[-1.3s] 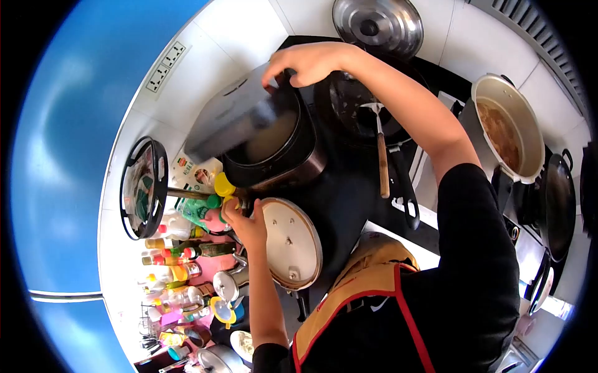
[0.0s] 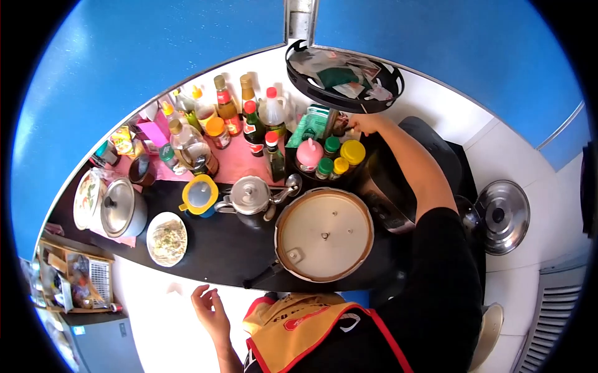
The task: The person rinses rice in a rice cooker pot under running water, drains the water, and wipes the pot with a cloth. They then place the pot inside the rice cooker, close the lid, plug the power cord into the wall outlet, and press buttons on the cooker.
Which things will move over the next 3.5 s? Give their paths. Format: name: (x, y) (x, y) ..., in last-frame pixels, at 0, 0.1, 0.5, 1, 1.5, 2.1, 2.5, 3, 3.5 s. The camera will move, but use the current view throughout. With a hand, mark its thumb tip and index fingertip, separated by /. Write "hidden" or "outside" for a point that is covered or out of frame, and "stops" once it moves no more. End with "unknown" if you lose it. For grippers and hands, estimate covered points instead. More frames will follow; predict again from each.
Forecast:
black power cord with plug: hidden hidden (435, 76) (436, 66) (433, 63) (440, 73) stops
left hand: (214, 294)/(207, 288) (215, 289)/(209, 283) (223, 282)/(216, 275) (219, 289)/(212, 282) (217, 278)/(209, 270) (352, 209)/(375, 197) (383, 194)/(405, 187) stops
right hand: (358, 129)/(352, 129) (364, 116)/(360, 112) (433, 77)/(421, 81) (440, 68)/(422, 73) (434, 65)/(422, 75) (427, 213)/(412, 221) (381, 217)/(378, 231) (388, 224)/(385, 236) (368, 287)/(358, 296)

